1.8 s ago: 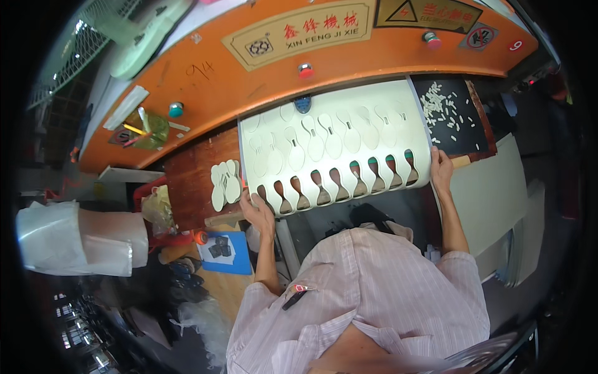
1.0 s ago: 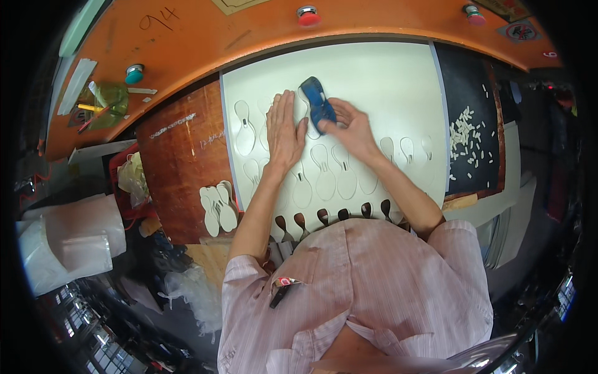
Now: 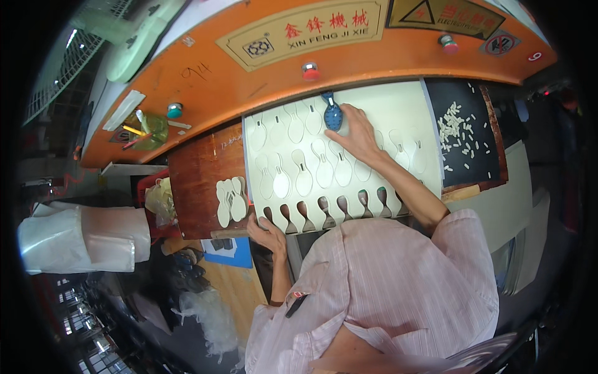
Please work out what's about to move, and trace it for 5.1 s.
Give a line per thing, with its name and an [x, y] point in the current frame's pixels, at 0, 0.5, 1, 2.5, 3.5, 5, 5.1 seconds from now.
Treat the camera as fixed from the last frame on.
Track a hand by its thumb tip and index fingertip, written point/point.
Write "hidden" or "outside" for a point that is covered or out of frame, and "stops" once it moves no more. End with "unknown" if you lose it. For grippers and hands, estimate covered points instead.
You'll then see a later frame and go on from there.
blue sole-shaped cutting die: [332, 111] hidden hidden [330, 121] [396, 131] [361, 112] [352, 112]
red-brown wooden sliding tray: [203, 179] [194, 173] [192, 191] [207, 178] stops
left hand: [260, 217]/[252, 212] [251, 185]/[248, 180] [246, 175]/[248, 172] [320, 139]/[308, 115] [391, 123]/[400, 136] [257, 214]/[250, 211] [256, 227]/[247, 224]
right hand: [332, 130]/[342, 106] [478, 107]/[474, 105] [441, 177]/[444, 175] [331, 134]/[336, 119] [398, 140]/[403, 124] [358, 135]/[367, 110] [349, 134]/[359, 110]

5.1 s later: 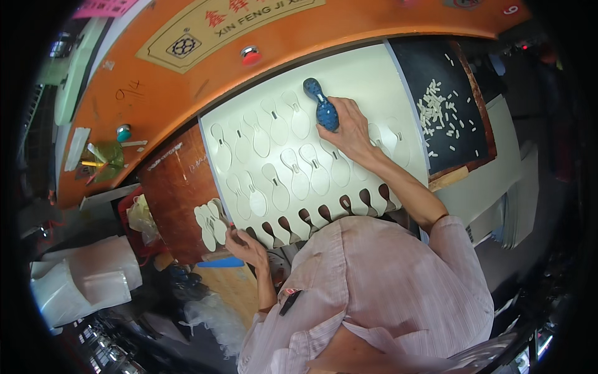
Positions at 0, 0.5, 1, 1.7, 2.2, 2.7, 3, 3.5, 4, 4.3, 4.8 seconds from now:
blue sole-shaped cutting die: [322, 104] [319, 103] [320, 101] [320, 101] [320, 101] [320, 101] [320, 107] [338, 99] [343, 91] stops
cream sheet with sole-shaped cutouts: [308, 142] [312, 147] [311, 136] [317, 131] [312, 128] [310, 140] [310, 140] [310, 140] [306, 135] [309, 124] [311, 120]
red-brown wooden sliding tray: [178, 194] [179, 192] [172, 189] [162, 203] [167, 192] [178, 194] [178, 194] [178, 194] [173, 190] [166, 181] [157, 196]
left hand: [238, 231]/[229, 228] [244, 233]/[241, 229] [232, 212]/[228, 208] [217, 192]/[220, 188] [226, 194]/[222, 189] [297, 135]/[277, 111] [311, 123]/[296, 98] [304, 126]/[290, 105] [239, 224]/[230, 221] [227, 202]/[220, 197] [216, 182]/[212, 176]
right hand: [321, 126]/[331, 98] [318, 125]/[328, 98] [406, 97]/[406, 94] [429, 159]/[431, 156] [423, 158]/[419, 156] [326, 129]/[338, 97] [322, 130]/[329, 105] [338, 123]/[345, 94] [399, 90]/[400, 85] [456, 77]/[452, 76] [422, 140]/[419, 138]

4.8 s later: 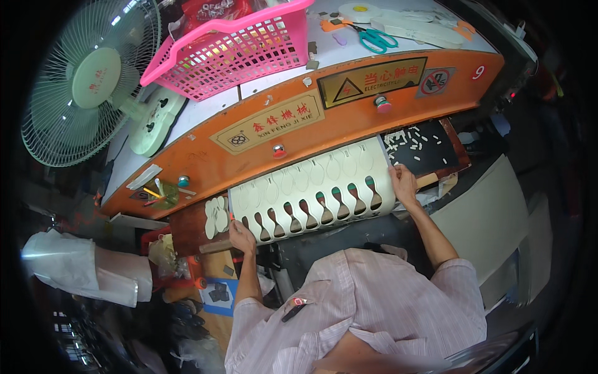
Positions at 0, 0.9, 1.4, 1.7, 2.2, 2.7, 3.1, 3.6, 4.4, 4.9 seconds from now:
blue sole-shaped cutting die: [320, 146] [320, 146] [321, 153] [349, 130] [358, 134] [366, 132] [370, 128] [364, 121] [312, 116] [302, 116]
cream sheet with sole-shaped cutouts: [309, 180] [314, 199] [314, 199] [314, 199] [314, 199] [314, 199] [314, 199] [314, 199] [314, 199] [322, 217]
red-brown wooden sliding tray: [191, 223] [209, 234] [209, 234] [209, 234] [209, 234] [209, 234] [209, 234] [209, 234] [209, 234] [212, 248]
left hand: [237, 221]/[236, 221] [261, 224]/[248, 217] [320, 172]/[308, 155] [320, 171]/[307, 157] [355, 148]/[367, 153] [362, 149]/[369, 158] [367, 151]/[373, 161] [367, 148]/[377, 157] [286, 223]/[286, 221] [300, 270]/[290, 264]
right hand: [391, 166]/[393, 170] [364, 161]/[371, 146] [323, 170]/[329, 156] [353, 147]/[360, 138] [364, 153]/[366, 140] [371, 154]/[371, 148] [375, 155]/[378, 157] [401, 150]/[407, 143] [352, 166]/[358, 149] [348, 175]/[352, 155]

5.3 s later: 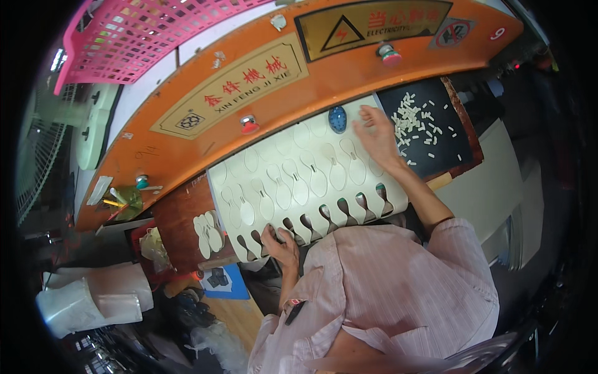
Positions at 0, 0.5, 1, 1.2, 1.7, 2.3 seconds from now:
cream sheet with sole-shaped cutouts: [303, 174] [293, 142] [291, 122] [291, 125] [287, 126] [293, 144]
red-brown wooden sliding tray: [185, 221] [163, 205] [161, 189] [160, 193] [157, 200] [175, 205]
left hand: [279, 228]/[268, 224] [258, 181]/[246, 180] [254, 158]/[243, 158] [253, 160]/[243, 158] [251, 160]/[240, 159] [263, 203]/[252, 198]
right hand: [356, 119]/[362, 105] [396, 98]/[395, 94] [401, 57]/[404, 64] [399, 59]/[400, 64] [393, 122]/[393, 123] [399, 136]/[400, 134]

